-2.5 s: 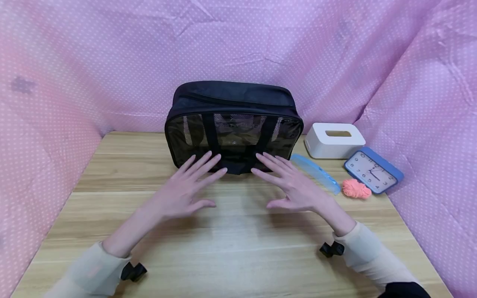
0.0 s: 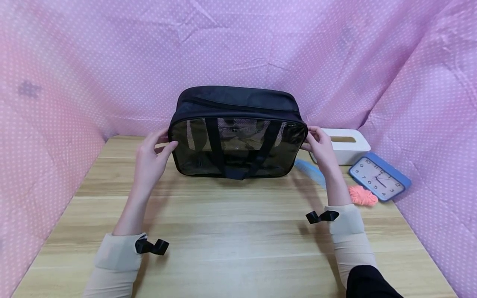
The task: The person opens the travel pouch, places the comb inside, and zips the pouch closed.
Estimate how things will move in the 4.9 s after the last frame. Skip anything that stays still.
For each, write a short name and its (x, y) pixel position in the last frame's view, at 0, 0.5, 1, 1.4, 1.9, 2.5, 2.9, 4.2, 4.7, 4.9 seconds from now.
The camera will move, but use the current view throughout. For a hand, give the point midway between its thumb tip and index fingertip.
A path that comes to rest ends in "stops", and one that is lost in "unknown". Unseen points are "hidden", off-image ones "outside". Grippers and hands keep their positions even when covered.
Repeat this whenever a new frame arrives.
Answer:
right hand: (302, 129) (299, 135) (297, 139) (299, 140) (302, 137) (306, 132) (306, 131) (309, 109) (302, 100) (298, 98)

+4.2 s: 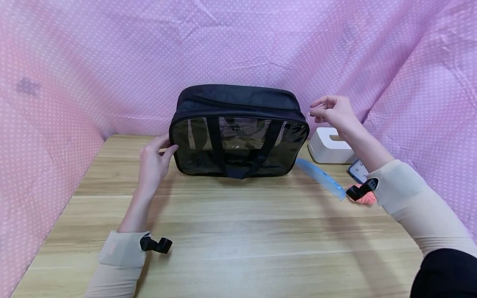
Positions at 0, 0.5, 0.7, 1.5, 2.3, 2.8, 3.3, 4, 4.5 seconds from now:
right hand: (310, 108) (304, 100) (300, 97) (283, 88) (256, 80) (240, 77) (221, 76) (193, 77) (179, 78)

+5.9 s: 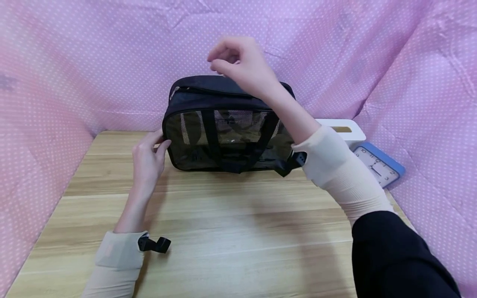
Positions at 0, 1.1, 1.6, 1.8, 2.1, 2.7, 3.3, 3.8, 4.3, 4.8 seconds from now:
left hand: (165, 134) (165, 134) (163, 123) (164, 115) (170, 101) (184, 85) (195, 91) (197, 97) stops
right hand: (208, 59) (326, 98) (321, 131) (319, 134) (322, 139) (320, 144) (314, 149) (315, 156) (317, 162) (316, 167)

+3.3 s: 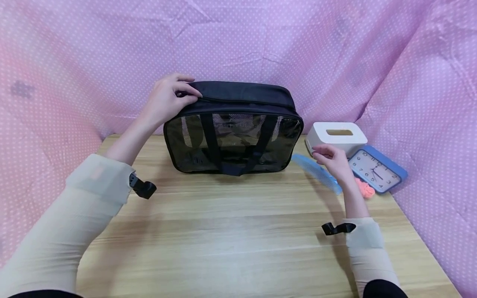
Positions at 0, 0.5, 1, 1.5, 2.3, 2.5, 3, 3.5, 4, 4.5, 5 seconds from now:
light blue plastic comb: (317, 172) (317, 172) (317, 172) (316, 171) (317, 171) (317, 171) (317, 166) (323, 157) (334, 143) (337, 120) (328, 97)
right hand: (314, 151) (315, 159) (317, 165) (317, 170) (317, 171) (316, 170) (321, 168) (330, 159) (342, 146) (349, 124) (339, 100)

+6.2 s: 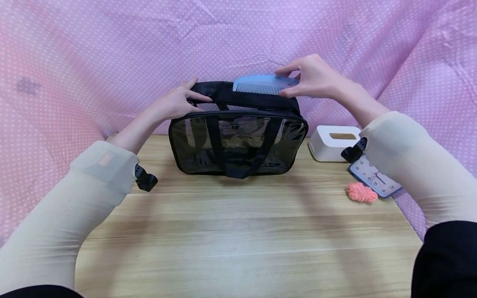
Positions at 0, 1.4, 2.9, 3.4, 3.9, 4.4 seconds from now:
light blue plastic comb: (269, 85) (232, 162) stops
right hand: (277, 81) (252, 93) (251, 91) (245, 81) (229, 75) (207, 73)

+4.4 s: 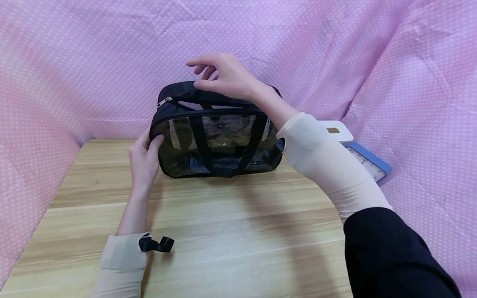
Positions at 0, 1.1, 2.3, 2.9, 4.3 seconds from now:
right hand: (187, 71) (155, 103) (161, 88) (173, 91) (188, 96)

